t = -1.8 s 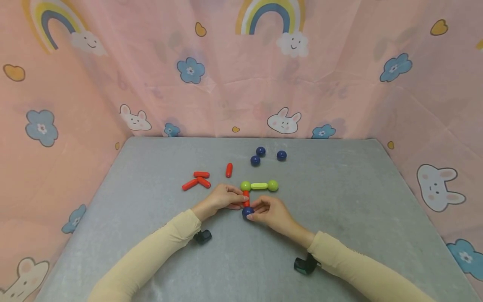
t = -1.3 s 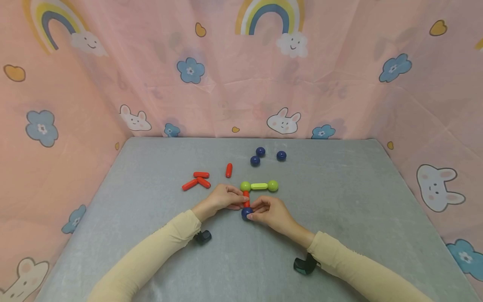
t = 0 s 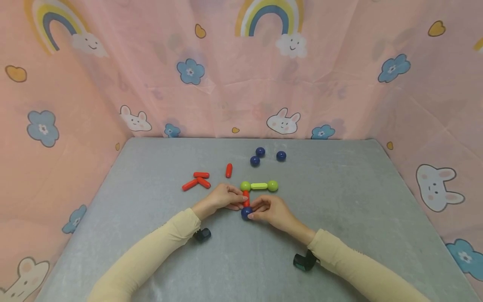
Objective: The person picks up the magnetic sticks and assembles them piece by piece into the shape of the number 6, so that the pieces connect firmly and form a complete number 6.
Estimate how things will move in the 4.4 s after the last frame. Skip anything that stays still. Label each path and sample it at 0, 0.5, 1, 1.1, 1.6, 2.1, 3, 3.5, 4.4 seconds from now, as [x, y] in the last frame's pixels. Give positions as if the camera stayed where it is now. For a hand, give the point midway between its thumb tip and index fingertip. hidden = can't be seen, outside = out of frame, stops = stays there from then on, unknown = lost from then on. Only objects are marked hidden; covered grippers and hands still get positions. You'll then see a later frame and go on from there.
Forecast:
red magnetic stick: [229, 170] [229, 170] [229, 170] [229, 170] [229, 172] [230, 171] [232, 186] [233, 208] [245, 229]
left hand: [253, 198] [251, 198] [241, 178] [240, 171] [237, 163] [239, 168] [242, 183] [241, 204] [252, 224]

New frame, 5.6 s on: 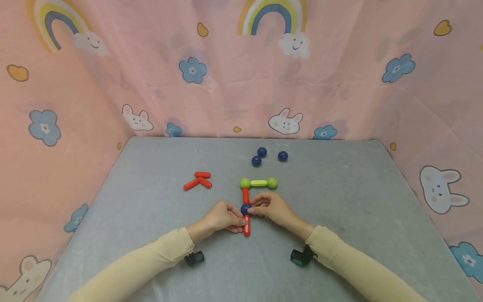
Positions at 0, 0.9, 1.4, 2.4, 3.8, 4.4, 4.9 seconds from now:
blue magnetic ball: [246, 209] [246, 209] [246, 209] [246, 208] [247, 209] [246, 205] [244, 199]
red magnetic stick: [247, 225] [248, 225] [248, 225] [247, 225] [248, 225] [246, 221] [245, 215]
right hand: [256, 207] [256, 207] [256, 207] [257, 206] [287, 166] [289, 154] [289, 155]

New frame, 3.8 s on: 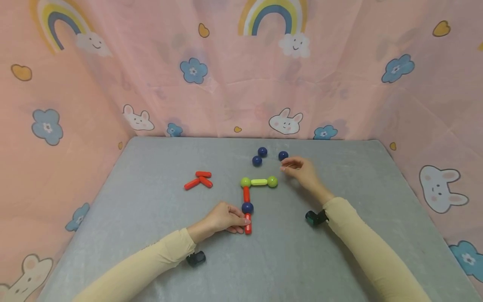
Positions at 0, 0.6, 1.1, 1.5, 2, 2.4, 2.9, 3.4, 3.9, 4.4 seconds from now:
green magnetic stick with two green balls: [259, 182] [259, 180] [258, 176] [258, 173] stops
red magnetic stick: [247, 195] [246, 191] [246, 187] [245, 184] stops
blue magnetic ball: [248, 208] [246, 205] [245, 198] [244, 196] stops
red magnetic stick: [248, 224] [247, 221] [245, 214] [244, 211] [244, 207] stops
blue magnetic ball: [283, 156] [283, 156] [284, 157] [287, 160] [287, 168] [284, 178] [272, 194] [258, 211] [251, 219] [247, 221]
left hand: [255, 222] [254, 219] [253, 212] [251, 208] [252, 205] stops
right hand: [287, 166] [289, 154] [290, 154] [293, 156] [293, 166] [289, 176] [278, 193] [264, 210] [257, 217] [254, 219]

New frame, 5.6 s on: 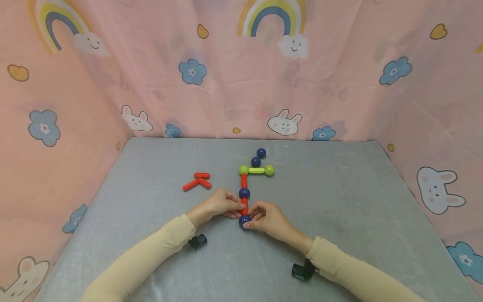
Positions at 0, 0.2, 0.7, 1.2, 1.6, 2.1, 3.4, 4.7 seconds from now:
left hand: [251, 207] [251, 210] [250, 215] [250, 215] [250, 215] [250, 215] [250, 221] [249, 220]
right hand: [253, 220] [253, 220] [253, 221] [254, 220] [254, 220] [254, 221] [260, 216] [222, 167]

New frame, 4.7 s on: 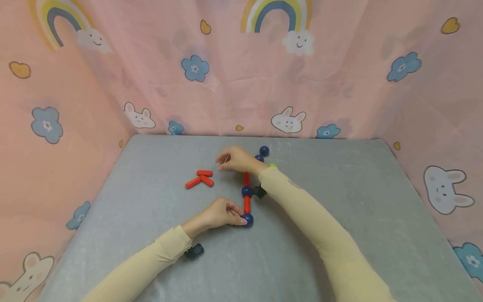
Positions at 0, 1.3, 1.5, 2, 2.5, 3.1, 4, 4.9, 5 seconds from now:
red magnetic stick: [205, 173] [205, 173] [205, 173] [204, 172] [206, 173] [209, 172] [248, 176] [261, 190] [261, 191]
right hand: [224, 165] [217, 173] [217, 173] [217, 173] [219, 174] [222, 172] [259, 177] [273, 191] [272, 191]

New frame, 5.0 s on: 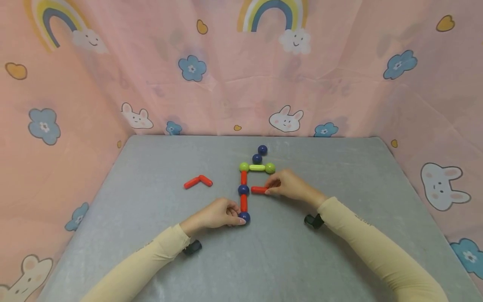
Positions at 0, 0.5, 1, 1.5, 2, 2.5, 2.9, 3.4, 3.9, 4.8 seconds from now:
right hand: [271, 190] [269, 191] [269, 190] [269, 192] [268, 191] [269, 190] [264, 175] [234, 171] [220, 176] [217, 183]

